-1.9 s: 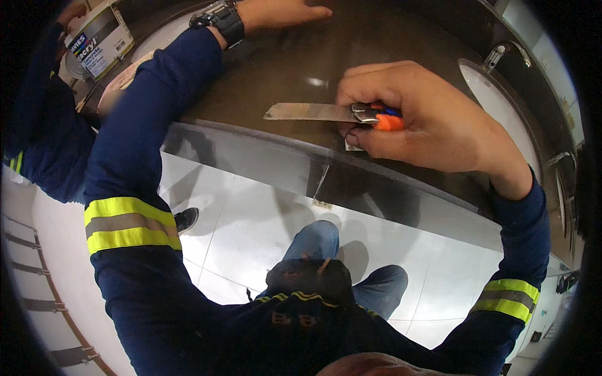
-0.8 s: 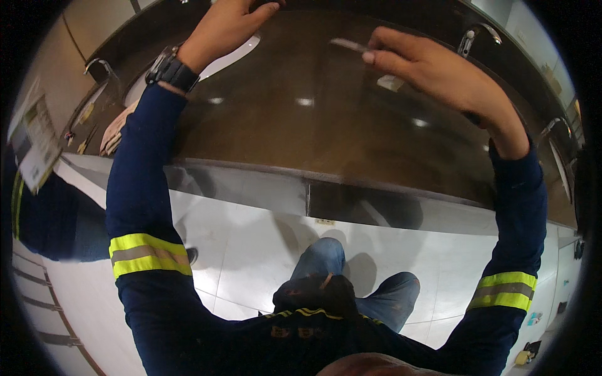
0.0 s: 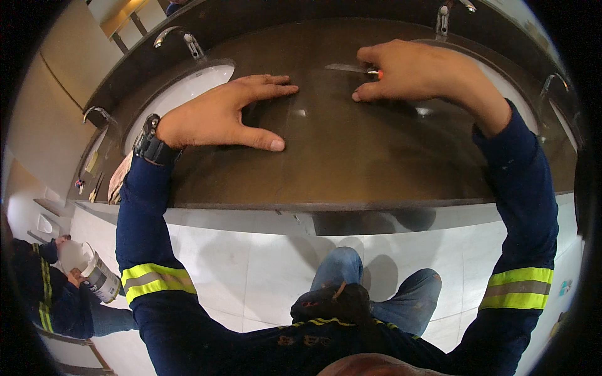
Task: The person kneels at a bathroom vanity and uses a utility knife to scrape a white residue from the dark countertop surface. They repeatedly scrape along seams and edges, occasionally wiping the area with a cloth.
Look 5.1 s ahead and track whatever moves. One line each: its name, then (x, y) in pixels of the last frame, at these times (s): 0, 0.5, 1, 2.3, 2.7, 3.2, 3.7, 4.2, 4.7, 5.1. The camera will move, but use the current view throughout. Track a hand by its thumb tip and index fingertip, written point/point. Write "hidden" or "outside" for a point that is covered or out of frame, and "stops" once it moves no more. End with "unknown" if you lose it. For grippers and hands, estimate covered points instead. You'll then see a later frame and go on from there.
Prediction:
orange and blue utility knife: (373, 72) (379, 61) (439, 76) (372, 42) (367, 44) (366, 46) (368, 46) (372, 47) (312, 37) (371, 44)
left hand: (274, 150)/(286, 86) (272, 147)/(286, 100) (288, 101)/(282, 80) (328, 48)/(320, 48) stops
right hand: (360, 93)/(375, 68) (370, 84)/(369, 55) (385, 39)/(374, 28) (319, 32)/(313, 30) (318, 32)/(311, 31) (317, 33)/(310, 33) (313, 34)/(307, 32) (316, 36)/(308, 35) (314, 37)/(307, 31) (319, 33)/(314, 31)

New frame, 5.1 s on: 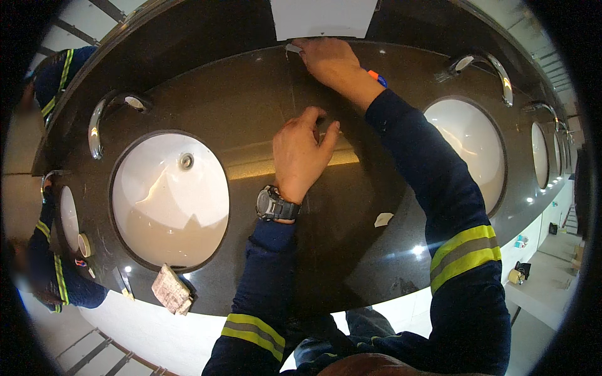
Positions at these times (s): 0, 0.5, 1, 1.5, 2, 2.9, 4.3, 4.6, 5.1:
orange and blue utility knife: (373, 76) (377, 79) (378, 94) (379, 110) (317, 76) (348, 162) (332, 105) (359, 110) (388, 73)
left hand: (334, 125)/(323, 117) (336, 125)/(325, 118) (333, 122)/(320, 117) (180, 123)/(205, 103) (181, 122)/(206, 104) (190, 117)/(212, 104) stops
right hand: (308, 52)/(297, 42) (304, 57)/(296, 44) (307, 69)/(298, 57) (312, 88)/(302, 76) (319, 85)/(313, 65) (308, 104)/(301, 88) (297, 60)/(294, 52) (309, 58)/(301, 47) (309, 46)/(304, 35)

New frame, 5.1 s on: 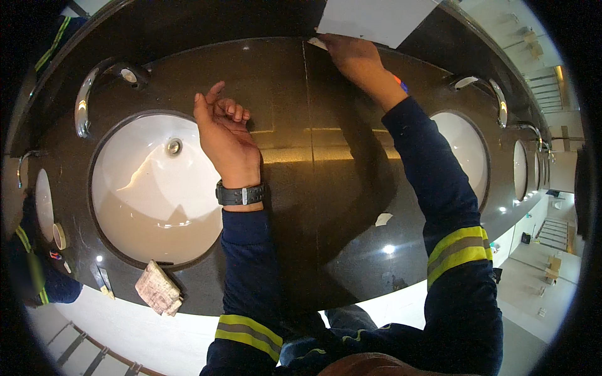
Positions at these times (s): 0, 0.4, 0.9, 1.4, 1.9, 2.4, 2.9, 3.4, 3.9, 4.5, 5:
orange and blue utility knife: (397, 81) (391, 78) (394, 111) (399, 131) (403, 152) (327, 94) (385, 179) (351, 150) (361, 137) (358, 172) (330, 160)
left hand: (196, 97)/(222, 86) (195, 95)/(221, 84) (194, 95)/(219, 82) (188, 97)/(214, 83) (189, 97)/(215, 83) (193, 94)/(218, 83) (195, 93)/(218, 82) (256, 83)/(276, 86) (359, 165)/(353, 128) (181, 107)/(174, 101) (181, 108)/(186, 98)
right hand: (324, 42)/(320, 30) (318, 48)/(314, 37) (322, 81)/(318, 73) (329, 103)/(322, 95) (332, 130)/(326, 120) (333, 100)/(324, 86) (343, 120)/(334, 101) (359, 103)/(354, 82) (381, 104)/(379, 89) (350, 116)/(349, 94) (331, 164)/(324, 138)

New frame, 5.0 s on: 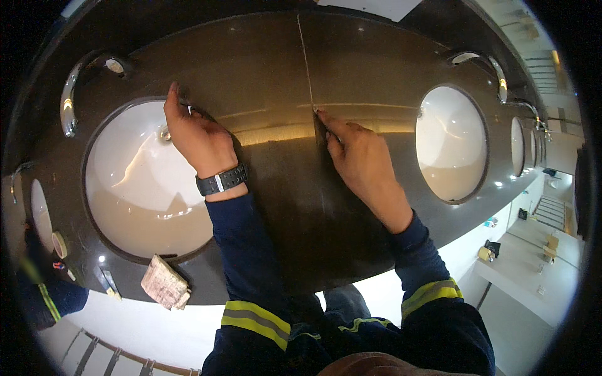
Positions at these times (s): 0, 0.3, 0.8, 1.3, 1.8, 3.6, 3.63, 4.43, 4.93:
orange and blue utility knife: (331, 134) (332, 126) (360, 165) (361, 146) (351, 114) (337, 155) (337, 156) (355, 229) (356, 212)
right hand: (333, 139)/(324, 112) (333, 128)/(325, 102) (328, 95)/(320, 78) (325, 79)/(318, 63) (317, 55)/(313, 44) (335, 155)/(328, 129) (335, 158)/(329, 131) (330, 153)/(324, 128) (330, 135)/(323, 114)

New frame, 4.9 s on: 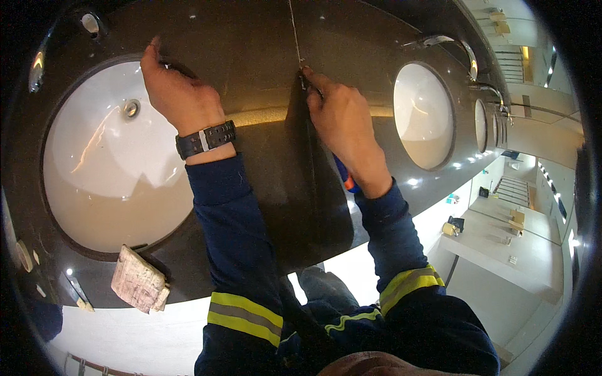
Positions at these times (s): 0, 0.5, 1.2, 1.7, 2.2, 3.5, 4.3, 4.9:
orange and blue utility knife: (344, 175) (350, 159) (396, 80) (402, 106) (406, 126) (415, 117) (413, 155) (321, 94)
left hand: (150, 49)/(160, 36) (151, 48)/(158, 34) (158, 40)/(162, 23) (158, 37)/(164, 22) (158, 36)/(163, 22) (174, 42)/(161, 25) (163, 36)/(166, 23) (162, 36)/(159, 24)
right hand: (316, 97)/(308, 77) (319, 86)/(312, 68) (316, 41)/(306, 29) (325, 72)/(316, 63) (323, 96)/(313, 81) (338, 82)/(319, 70) (342, 138)/(318, 120) (329, 97)/(317, 85)

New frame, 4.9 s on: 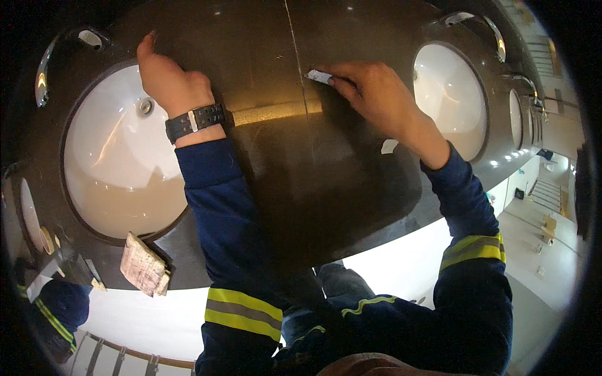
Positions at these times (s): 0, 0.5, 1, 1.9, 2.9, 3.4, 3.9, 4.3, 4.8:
orange and blue utility knife: (325, 79) (419, 123) (412, 166) (427, 150) (419, 179) (416, 163) (412, 162) (413, 167) (415, 172)
right hand: (334, 82)/(320, 69) (329, 92)/(315, 76) (325, 145)/(310, 123) (341, 120)/(323, 101) (346, 146)/(323, 122) (339, 123)/(316, 101) stops

